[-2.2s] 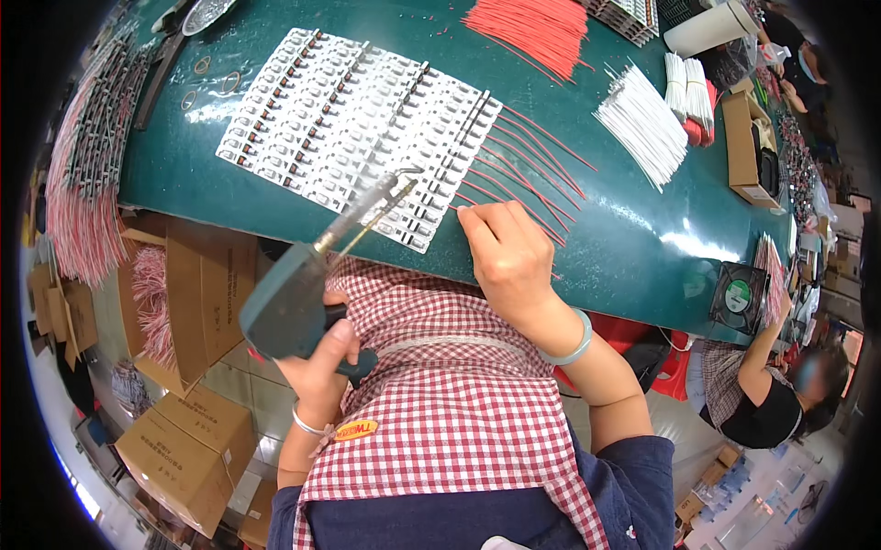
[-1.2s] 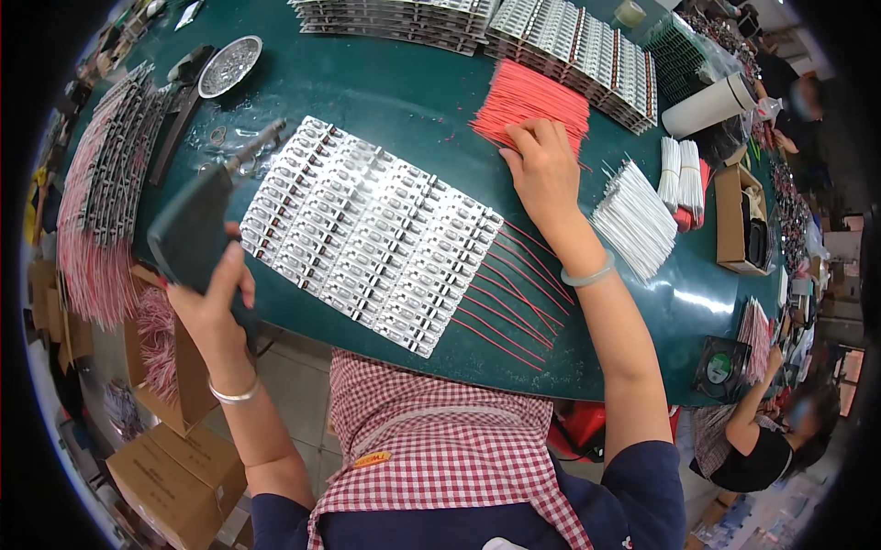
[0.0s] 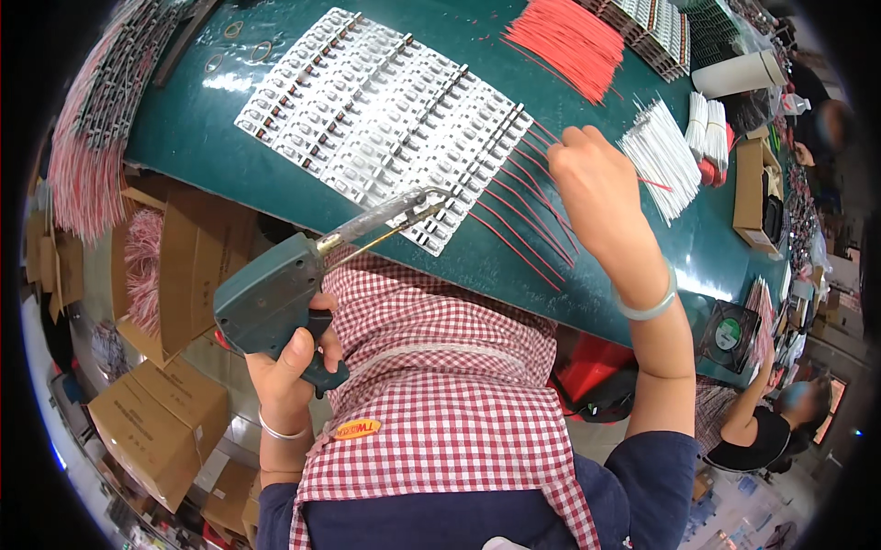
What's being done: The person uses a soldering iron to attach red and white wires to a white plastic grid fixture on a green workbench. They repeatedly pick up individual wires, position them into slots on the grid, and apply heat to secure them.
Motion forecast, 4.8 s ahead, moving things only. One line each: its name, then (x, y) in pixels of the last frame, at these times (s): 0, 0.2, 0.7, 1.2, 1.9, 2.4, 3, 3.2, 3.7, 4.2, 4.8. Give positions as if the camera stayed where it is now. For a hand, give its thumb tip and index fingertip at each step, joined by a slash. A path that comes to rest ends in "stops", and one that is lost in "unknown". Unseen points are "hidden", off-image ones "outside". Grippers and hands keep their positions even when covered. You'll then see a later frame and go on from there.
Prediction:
dark green soldering gun: (279, 283) (303, 305) (364, 324) (376, 322) (362, 326) (362, 333) (344, 346) (331, 347) (348, 343) (355, 340) (326, 318)
small bunch of red wires: (606, 166) (561, 218) (509, 259) (509, 262) (512, 261) (505, 268) (503, 271) (502, 272) (497, 281) (497, 282) (502, 272)
left hand: (303, 333)/(290, 277) (328, 346)/(318, 300) (374, 351)/(367, 336) (380, 345)/(375, 333) (373, 353)/(362, 336) (372, 358)/(362, 342) (363, 361)/(353, 345) (355, 362)/(343, 342) (363, 365)/(352, 347) (366, 363)/(357, 350) (349, 343)/(339, 318)
right hand: (568, 171)/(566, 171) (535, 211)/(525, 198) (480, 246)/(476, 230) (481, 248)/(478, 232) (479, 245)/(477, 231) (471, 255)/(470, 240) (470, 256)/(467, 243) (471, 255)/(468, 242) (463, 263)/(462, 249) (468, 259)/(461, 249) (494, 245)/(489, 233)

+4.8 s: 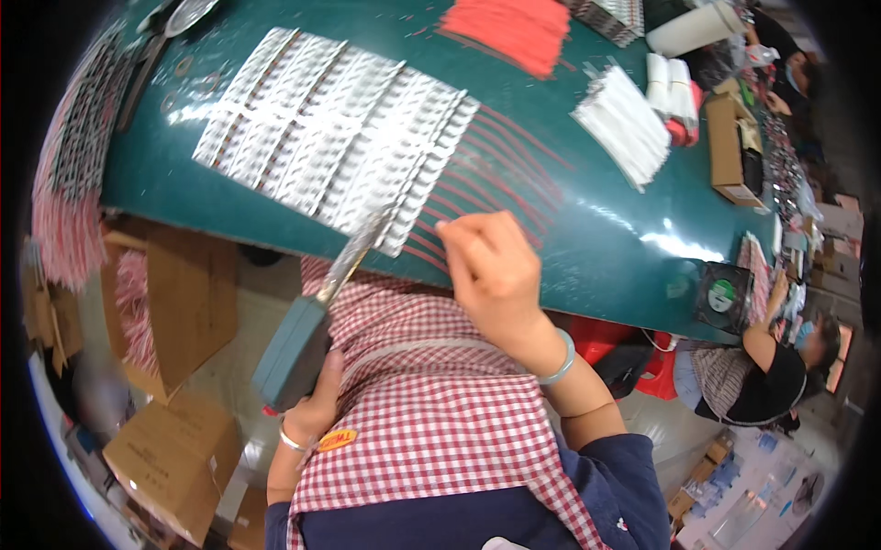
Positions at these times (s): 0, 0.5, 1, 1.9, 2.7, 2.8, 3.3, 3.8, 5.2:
dark green soldering gun: (303, 334) (288, 297) (295, 291) (373, 210) (407, 206) (404, 207) (385, 216) (390, 221) (384, 239)
small bunch of white wires: hidden (619, 124) (652, 136) (531, 146) (533, 150) (533, 151) (534, 148) (525, 161) (519, 173)
left hand: (328, 355)/(315, 332) (321, 324)/(300, 293) (321, 318)/(305, 288) (396, 253)/(385, 233) (412, 236)/(405, 225) (411, 239)/(405, 225) (402, 252)/(395, 229) (402, 253)/(395, 236) (395, 273)/(385, 252)
right hand: (454, 239)/(445, 228) (602, 133)/(604, 129) (628, 126)/(618, 114) (502, 142)/(494, 122) (498, 153)/(488, 123) (498, 153)/(488, 123) (501, 147)/(491, 123) (490, 157)/(481, 135) (485, 167)/(477, 143)

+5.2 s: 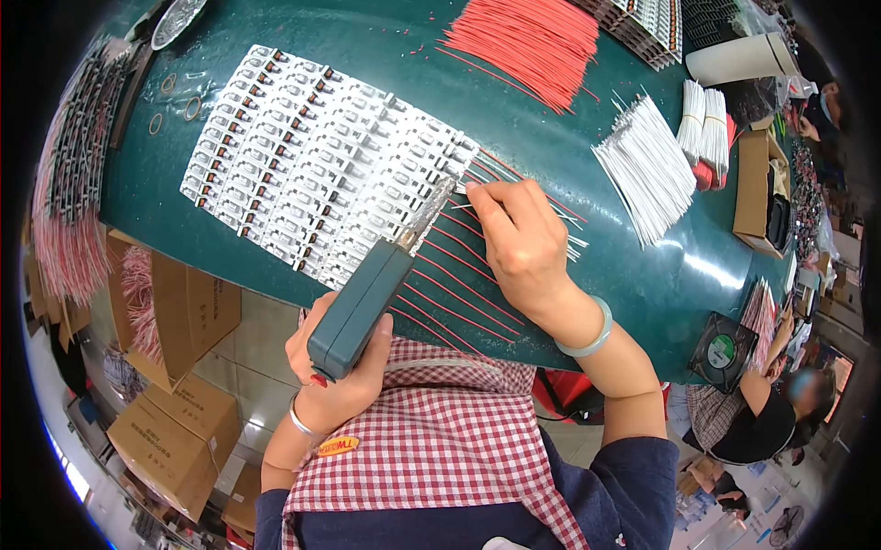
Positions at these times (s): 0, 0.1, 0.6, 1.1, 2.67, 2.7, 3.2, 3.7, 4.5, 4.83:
dark green soldering gun: (372, 289) (375, 286) (355, 302) (358, 299) (353, 314) (354, 314) (351, 317) (355, 314) (330, 316) (340, 320)
small bunch of white wires: (520, 221) (521, 221) (519, 221) (514, 232) (504, 243) (504, 243) (504, 242) (505, 239) (506, 239) (503, 247)
left hand: (382, 322)/(372, 304) (383, 322)/(373, 305) (373, 331)/(364, 311) (373, 333)/(362, 312) (367, 342)/(356, 323) (368, 341)/(357, 322) (366, 342)/(357, 323) (368, 341)/(359, 323) (361, 347)/(344, 320) (363, 347)/(352, 329)
right hand: (484, 209)/(476, 187) (485, 209)/(474, 185) (482, 214)/(478, 186) (477, 229)/(471, 200) (470, 242)/(462, 213) (470, 242)/(462, 213) (469, 241)/(460, 212) (468, 237)/(462, 212) (470, 235)/(463, 212) (467, 244)/(460, 222)

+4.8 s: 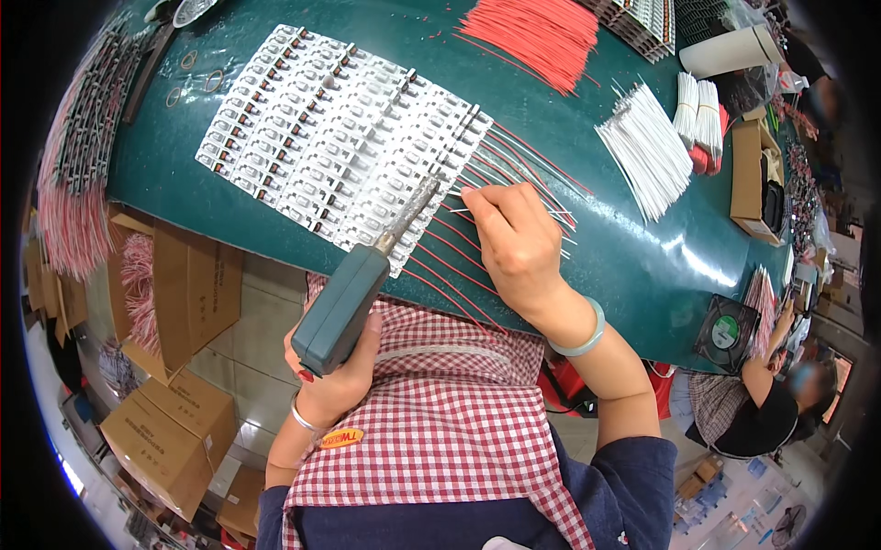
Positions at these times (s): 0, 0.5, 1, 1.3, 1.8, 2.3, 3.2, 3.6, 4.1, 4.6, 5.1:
dark green soldering gun: (351, 291) (367, 292) (346, 300) (347, 302) (354, 304) (359, 304) (347, 316) (357, 316) (343, 322) (347, 320) (331, 325)
small bunch of white wires: (515, 219) (514, 218) (513, 218) (506, 227) (504, 229) (504, 229) (497, 237) stops
left hand: (374, 320)/(363, 301) (376, 322)/(371, 306) (368, 325)/(356, 304) (365, 329)/(354, 306) (368, 334)/(359, 311) (368, 333)/(361, 314) (362, 343)/(351, 323) (363, 340)/(355, 327) (358, 347)/(349, 327) (360, 342)/(351, 327) (356, 350)/(342, 333)

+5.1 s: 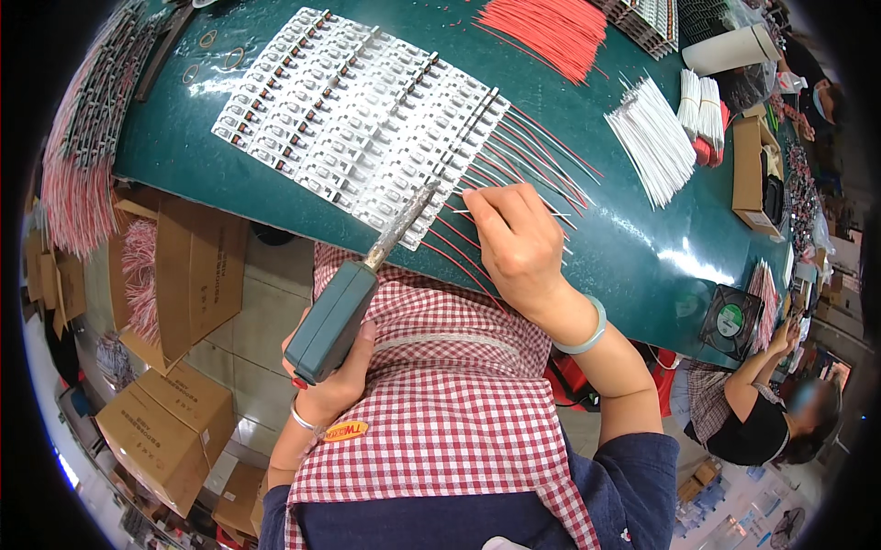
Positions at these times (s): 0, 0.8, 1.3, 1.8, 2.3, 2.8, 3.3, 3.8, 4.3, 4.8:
dark green soldering gun: (343, 304) (365, 302) (351, 310) (341, 306) (123, 198) (119, 91) (304, 317) (350, 316) (356, 316) (327, 324)
small bunch of white wires: (515, 217) (510, 222) (509, 222) (512, 225) (514, 227) (509, 224) (500, 237) (497, 233) stops
left hand: (368, 330)/(355, 311) (373, 326)/(366, 312) (367, 334)/(358, 317) (359, 325)/(347, 310) (174, 204)/(147, 187) (163, 86)/(158, 78) (340, 349)/(310, 311) (366, 340)/(355, 324) (365, 336)/(355, 327) (351, 341)/(339, 327)

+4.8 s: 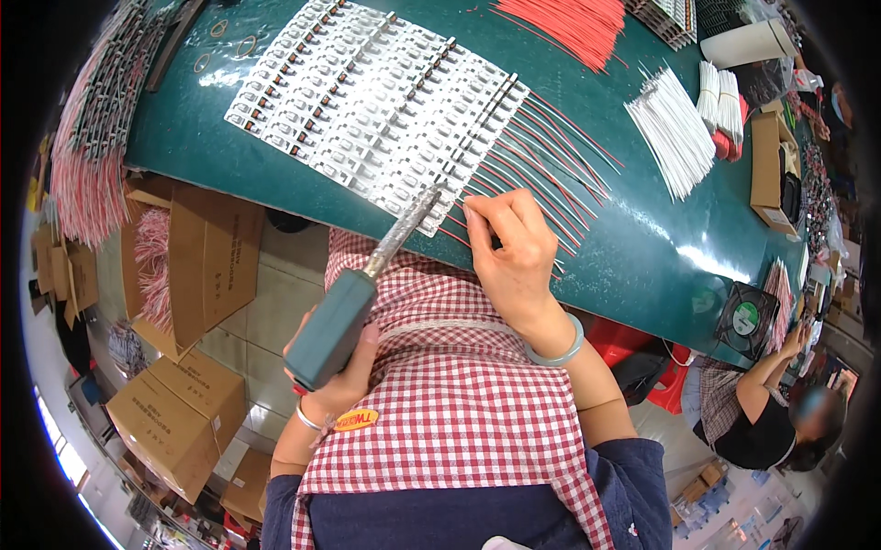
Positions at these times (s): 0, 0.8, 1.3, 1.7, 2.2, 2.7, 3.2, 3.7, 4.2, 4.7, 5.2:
dark green soldering gun: (341, 311) (298, 282) (298, 293) (302, 305) (348, 322) (376, 313) (347, 320) (353, 325) (366, 324) (351, 333) (354, 334)
small bunch of white wires: (513, 220) (538, 185) stops
small bunch of white wires: hidden (669, 133) (680, 148) (628, 173) (512, 242) (513, 239) (512, 239) (511, 246) (511, 246) (510, 245) (504, 254)
left hand: (366, 329)/(354, 314) (344, 315)/(322, 280) (346, 323)/(321, 287) (350, 338)/(329, 299) (370, 347)/(357, 327) (380, 336)/(370, 317) (373, 342)/(357, 324) (373, 347)/(360, 330) (380, 345)/(362, 323) (368, 347)/(355, 333) (368, 352)/(355, 335)
right hand: (471, 212)/(473, 205) (649, 127)/(652, 123) (643, 137)/(639, 134) (592, 166)/(581, 150) (481, 236)/(471, 215) (478, 237)/(470, 213) (481, 239)/(469, 213) (474, 251)/(467, 222) (475, 242)/(460, 222) (473, 245)/(462, 221) (465, 258)/(457, 233)

